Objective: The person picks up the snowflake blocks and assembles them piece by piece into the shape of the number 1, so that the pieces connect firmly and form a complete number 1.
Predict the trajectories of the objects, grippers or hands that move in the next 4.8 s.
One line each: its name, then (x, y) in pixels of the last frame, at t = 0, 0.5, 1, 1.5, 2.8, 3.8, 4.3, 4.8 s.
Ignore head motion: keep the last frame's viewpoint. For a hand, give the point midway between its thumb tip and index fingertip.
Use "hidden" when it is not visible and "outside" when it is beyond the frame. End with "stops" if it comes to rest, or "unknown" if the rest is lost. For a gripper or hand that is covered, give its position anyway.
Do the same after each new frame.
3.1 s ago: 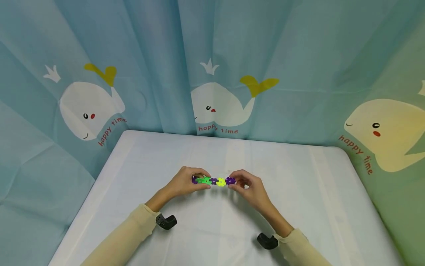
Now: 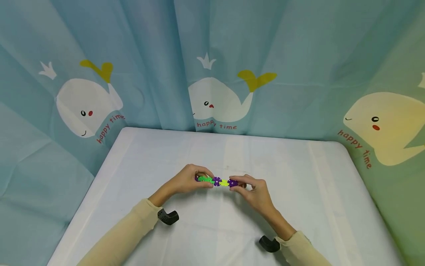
green, purple and yellow snowflake block chain: (217, 181) (219, 181) (218, 183) (218, 185) (218, 184) (219, 183) (221, 183) (227, 181)
left hand: (222, 184) (225, 182) (225, 186) (224, 187) (224, 188) (227, 186) (229, 185) (234, 183)

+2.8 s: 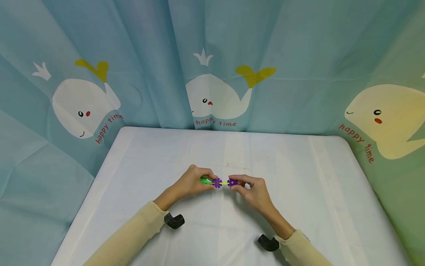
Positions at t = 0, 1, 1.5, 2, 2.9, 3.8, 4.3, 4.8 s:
green, purple and yellow snowflake block chain: (218, 183) (219, 181) (222, 182) (227, 179) (229, 180) (231, 178) (233, 174) (234, 170)
left hand: (225, 186) (227, 184) (230, 183) (235, 181) (233, 181) (236, 177) (240, 176) (242, 172)
right hand: (238, 184) (239, 182) (242, 183) (247, 181) (250, 182) (252, 180) (253, 176) (253, 173)

